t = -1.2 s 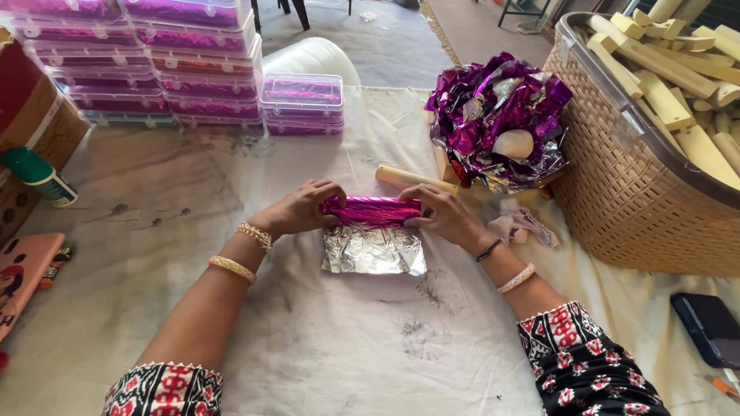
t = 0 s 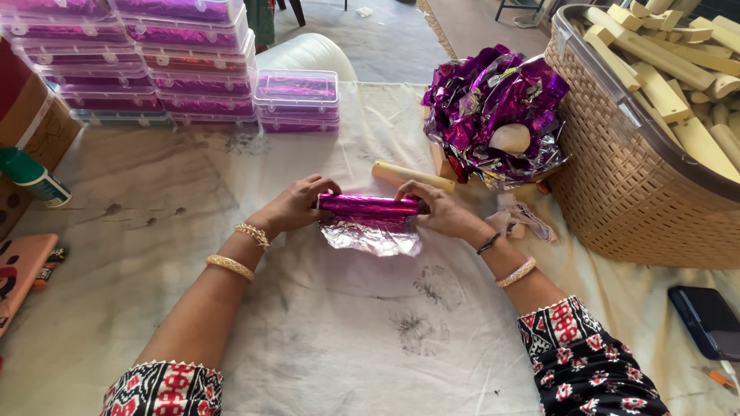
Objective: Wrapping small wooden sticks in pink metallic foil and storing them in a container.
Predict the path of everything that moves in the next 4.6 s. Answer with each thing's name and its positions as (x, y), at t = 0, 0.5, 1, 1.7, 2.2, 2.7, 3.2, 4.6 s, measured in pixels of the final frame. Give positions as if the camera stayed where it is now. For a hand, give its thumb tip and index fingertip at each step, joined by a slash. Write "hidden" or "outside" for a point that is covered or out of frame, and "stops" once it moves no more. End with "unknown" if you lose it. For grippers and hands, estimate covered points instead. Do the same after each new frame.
left hand: (331, 211)/(338, 194) (359, 267)/(363, 236) (360, 193)/(357, 189) (338, 200)/(342, 182) (346, 181)/(340, 175) (349, 183)/(338, 177) (333, 186)/(324, 176) (367, 215)/(366, 204)
right hand: (402, 222)/(396, 200) (408, 223)/(397, 201) (414, 196)/(400, 202) (400, 201)/(404, 205) (389, 239)/(392, 204) (398, 198)/(402, 194) (393, 197)/(406, 183) (416, 194)/(408, 193)

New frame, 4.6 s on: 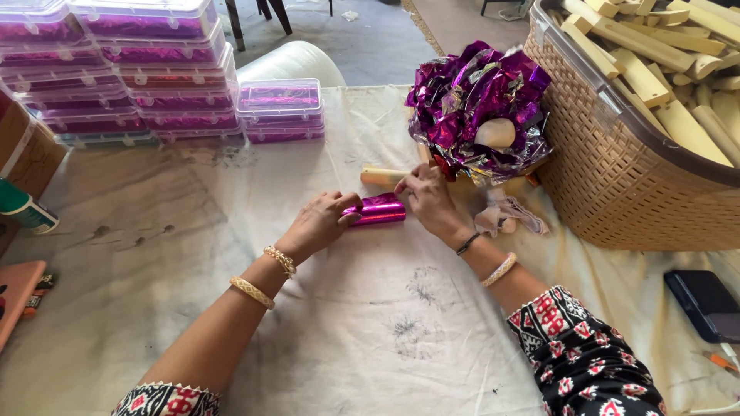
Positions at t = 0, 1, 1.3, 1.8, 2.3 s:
pink foil-wrapped stick bundle: (363, 210) (363, 218) (364, 213) (361, 206) (314, 179)
left hand: (358, 216)/(356, 206) (355, 232)/(348, 211) (351, 221)/(345, 205) (340, 213)/(342, 199) (290, 179)/(282, 164)
right hand: (407, 193)/(398, 192) (376, 238)/(377, 213) (384, 221)/(377, 205) (387, 209)/(381, 191) (345, 179)/(339, 162)

